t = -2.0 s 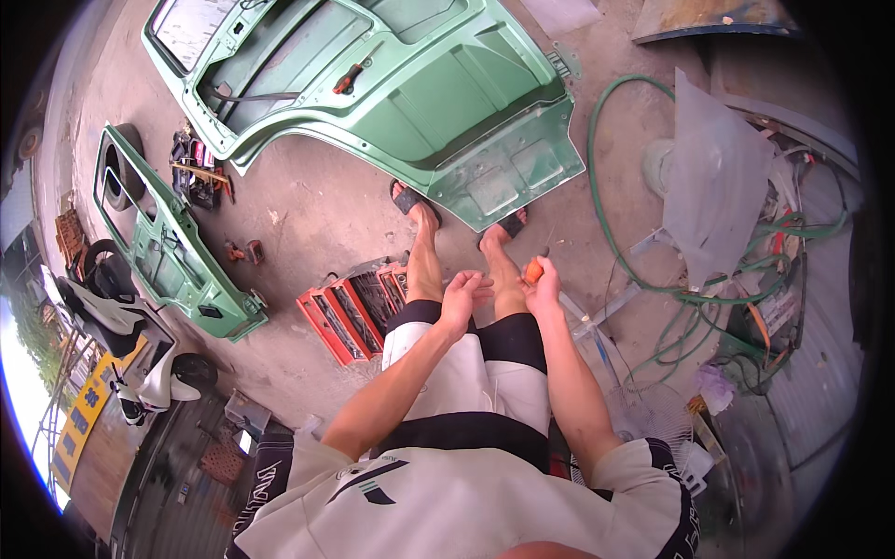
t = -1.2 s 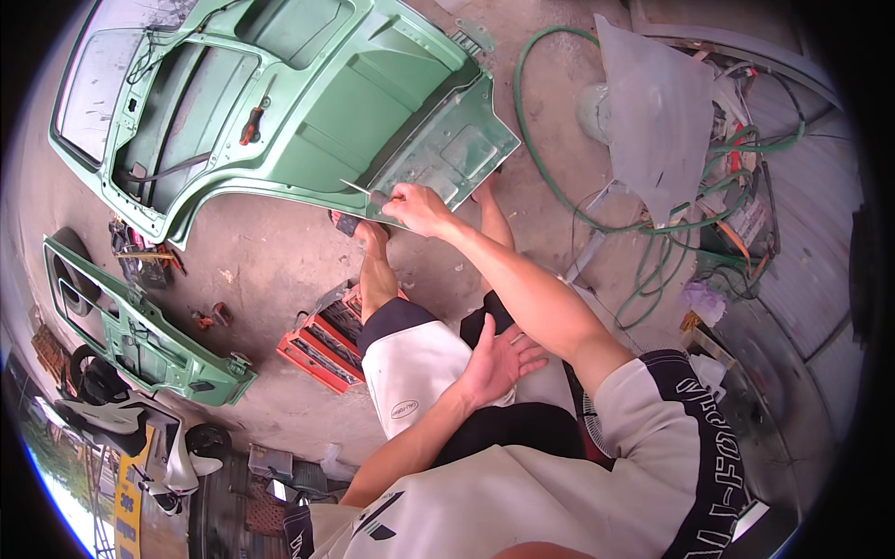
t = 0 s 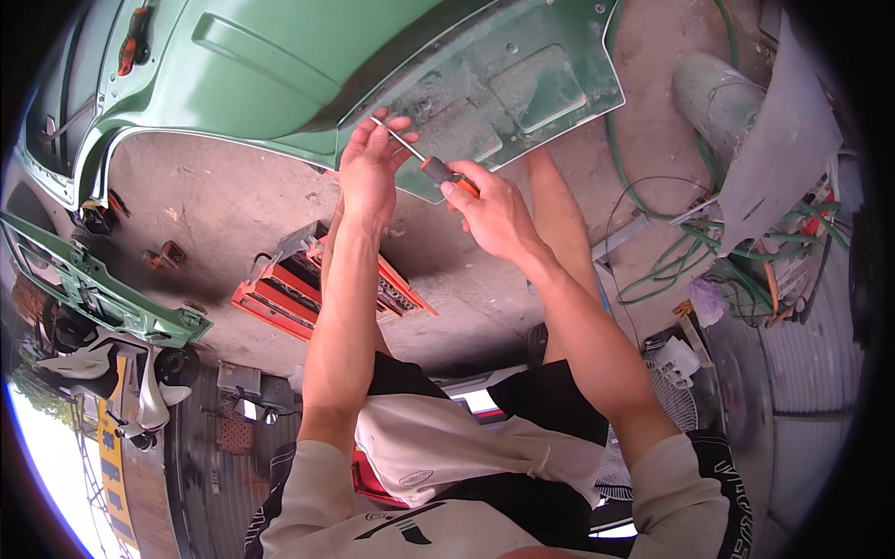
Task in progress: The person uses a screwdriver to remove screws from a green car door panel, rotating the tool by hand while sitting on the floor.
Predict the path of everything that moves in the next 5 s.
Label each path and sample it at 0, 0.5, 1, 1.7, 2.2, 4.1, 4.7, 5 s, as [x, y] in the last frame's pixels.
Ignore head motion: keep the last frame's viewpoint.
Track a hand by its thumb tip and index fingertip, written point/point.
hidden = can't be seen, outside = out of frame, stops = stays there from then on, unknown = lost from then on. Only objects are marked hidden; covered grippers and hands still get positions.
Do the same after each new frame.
orange and gray screwdriver: [432, 168] [423, 173] [557, 166] [424, 177] [423, 174] [423, 169] [416, 178] [423, 176]
left hand: [382, 128]/[390, 117] [399, 121]/[394, 105] [404, 116]/[416, 110] [379, 120]/[387, 115] [387, 121]/[386, 116] [389, 121]/[398, 116] [385, 122]/[400, 119] [394, 124]/[400, 133]
right hand: [448, 187]/[452, 176] [428, 194]/[428, 189] [559, 194]/[549, 190] [434, 194]/[435, 198] [436, 192]/[435, 198] [429, 207]/[447, 177] [427, 231]/[435, 211] [421, 230]/[440, 200]

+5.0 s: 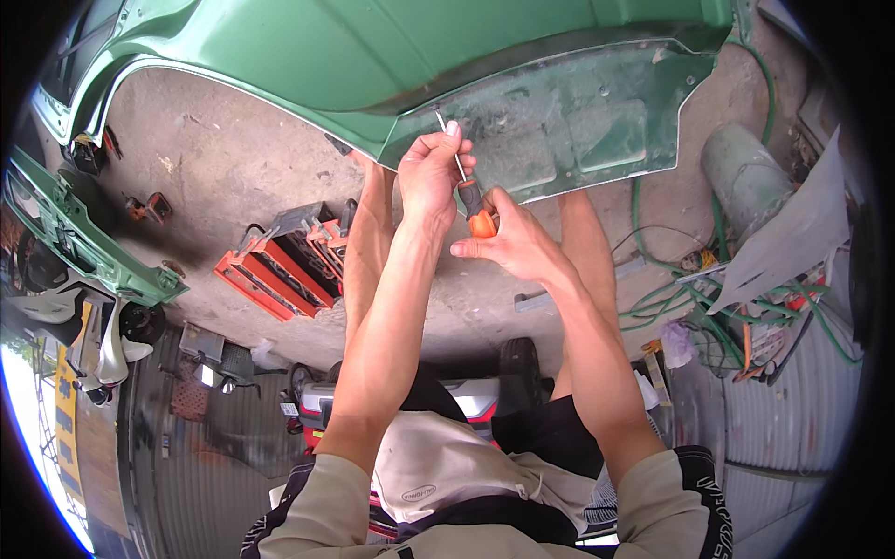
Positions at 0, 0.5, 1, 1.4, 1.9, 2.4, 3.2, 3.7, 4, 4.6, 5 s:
orange and gray screwdriver: [467, 189] [467, 188] [470, 190] [458, 196] [456, 194] [531, 193] [553, 151] [549, 152] [548, 153] [560, 151] [551, 144]
left hand: [451, 127]/[452, 136] [444, 121]/[456, 135] [441, 120]/[454, 131] [433, 121]/[448, 129] [422, 107]/[429, 113] [444, 100]/[462, 104] [526, 84]/[522, 68] [525, 90]/[513, 72] [530, 90]/[516, 71] [534, 94]/[527, 91] [530, 86]/[533, 100]
right hand: [455, 246]/[478, 217] [467, 246]/[481, 212] [463, 249]/[469, 207] [466, 232]/[456, 204] [435, 258]/[468, 209] [523, 222]/[518, 202] [559, 180]/[560, 145] [553, 183]/[551, 151] [552, 182]/[546, 153] [580, 159]/[551, 151] [544, 165]/[556, 139]

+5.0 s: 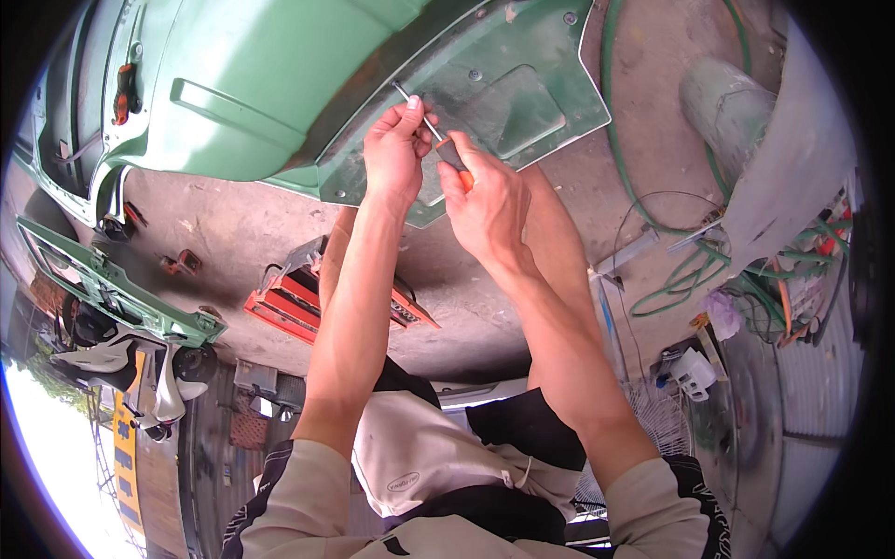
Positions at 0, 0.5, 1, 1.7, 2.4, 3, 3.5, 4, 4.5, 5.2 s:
left hand: [414, 101]/[425, 110] [409, 100]/[428, 101] [412, 96]/[434, 100] [406, 98]/[423, 96] [416, 103]/[431, 101] [410, 104]/[424, 99] [412, 97]/[427, 91] [407, 93]/[424, 86] [401, 95]/[422, 79] [398, 96]/[420, 91]
right hand: [441, 169]/[452, 140] [466, 160]/[467, 162] [470, 168]/[463, 177] [449, 178]/[467, 142] [464, 172]/[449, 159] [463, 174]/[461, 152] [476, 180]/[469, 158] [457, 193]/[465, 175] [480, 182]/[482, 158] [499, 171]/[464, 176]

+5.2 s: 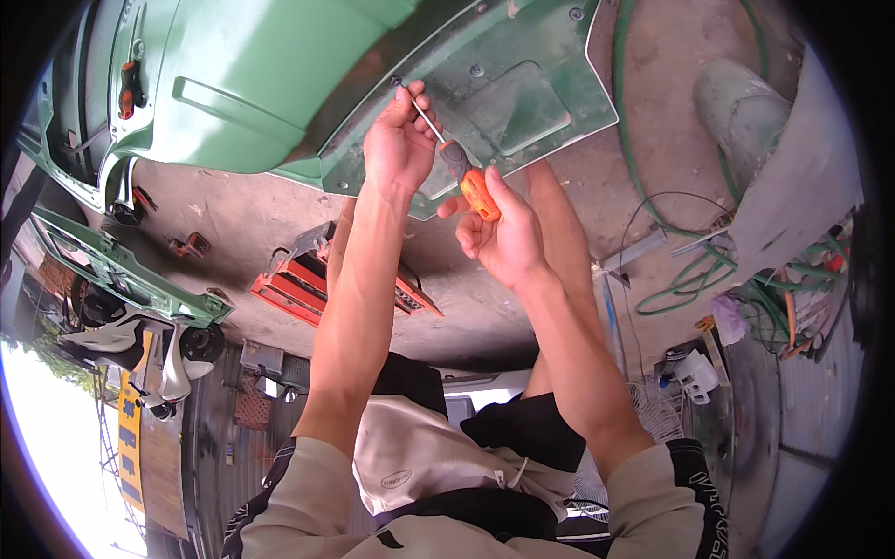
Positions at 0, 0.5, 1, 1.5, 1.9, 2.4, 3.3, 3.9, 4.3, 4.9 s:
orange and gray screwdriver: [450, 151] [459, 144] [567, 96] [533, 86] [529, 80] [538, 87] [533, 73] [527, 93] stops
small dark screw: [396, 81] [386, 88] [509, 70] hidden hidden hidden hidden hidden hidden hidden
left hand: [397, 89]/[419, 84] [375, 88]/[392, 85] [481, 55]/[500, 55] [469, 20]/[483, 19] [474, 16]/[485, 23] [480, 16]/[500, 31] [387, 212]/[404, 203] [480, 24]/[489, 39] [486, 20]/[491, 33] [469, 26]/[494, 30]
right hand: [495, 168]/[460, 171] [477, 181]/[486, 152] [579, 118]/[569, 110] [548, 114]/[542, 103] [558, 97]/[539, 101] [533, 113]/[546, 71] [559, 90]/[550, 84] [538, 110]/[516, 108] [553, 116]/[528, 102] [549, 110]/[531, 114]

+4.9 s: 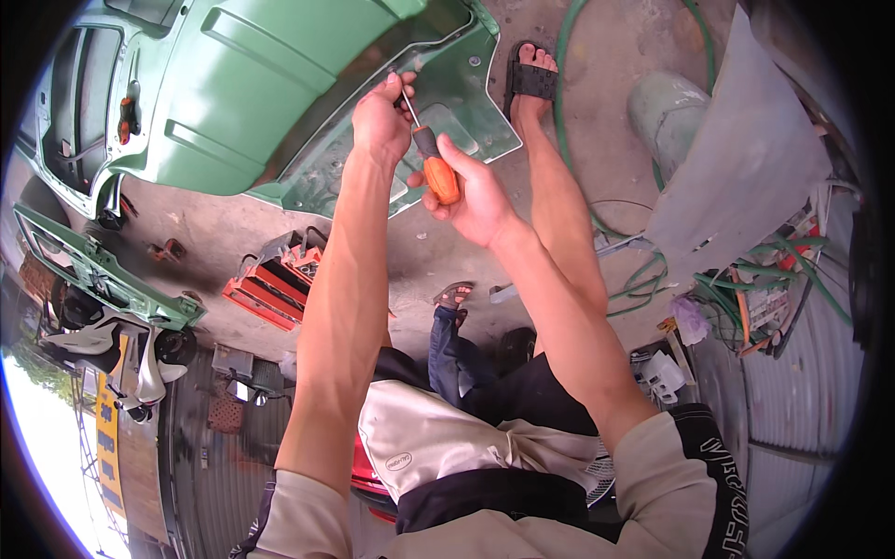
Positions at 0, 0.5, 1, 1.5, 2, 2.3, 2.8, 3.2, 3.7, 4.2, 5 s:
orange and gray screwdriver: [424, 137] [427, 134] [430, 138] [430, 136] [424, 142] [428, 139] [437, 136] [435, 138] [443, 135] [456, 139] [501, 106]
left hand: [395, 73]/[415, 75] [390, 75]/[409, 73] [403, 73]/[413, 78] [394, 75]/[413, 76] [400, 74]/[417, 81] [396, 73]/[420, 78] [406, 71]/[415, 85] [402, 72]/[421, 82] [402, 73]/[423, 80] [394, 66]/[411, 72] [467, 46]/[473, 50]
right hand: [443, 146]/[432, 150] [442, 154]/[424, 161] [439, 155]/[434, 164] [442, 155]/[439, 165] [444, 150]/[443, 155] [449, 158]/[431, 179] [429, 160]/[455, 170] [443, 159]/[447, 160] [454, 144]/[447, 155] [460, 164]/[480, 150] [506, 128]/[510, 119]

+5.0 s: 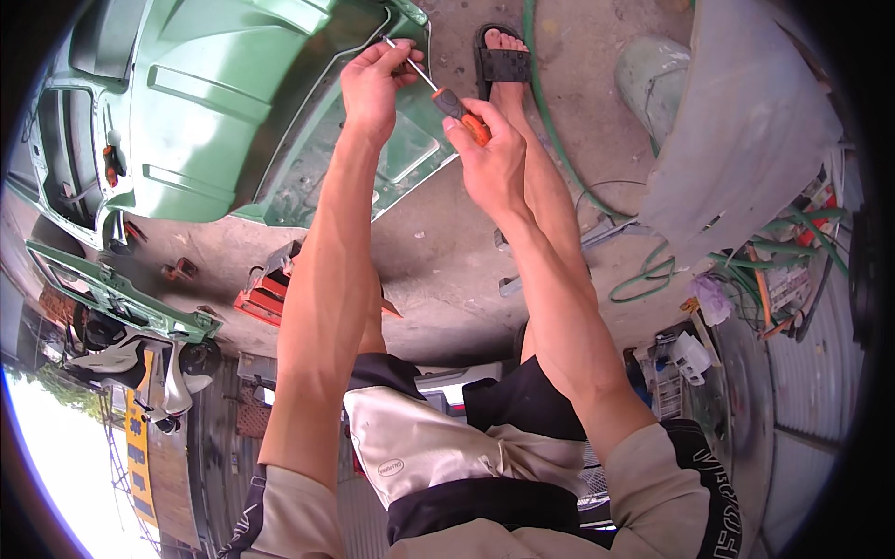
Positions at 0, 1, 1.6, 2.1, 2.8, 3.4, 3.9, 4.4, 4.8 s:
orange and gray screwdriver: [445, 99] [449, 97] [440, 101] [443, 103] [448, 101] [445, 100] [427, 106] [436, 109] [435, 106]
right hand: [452, 122]/[459, 111] [461, 100]/[460, 88] [489, 107]/[450, 134] [478, 113]/[460, 127] [495, 120]/[470, 132] [491, 117]/[466, 131] [445, 128]/[459, 119] [463, 131]/[452, 141] [469, 126]/[451, 141]

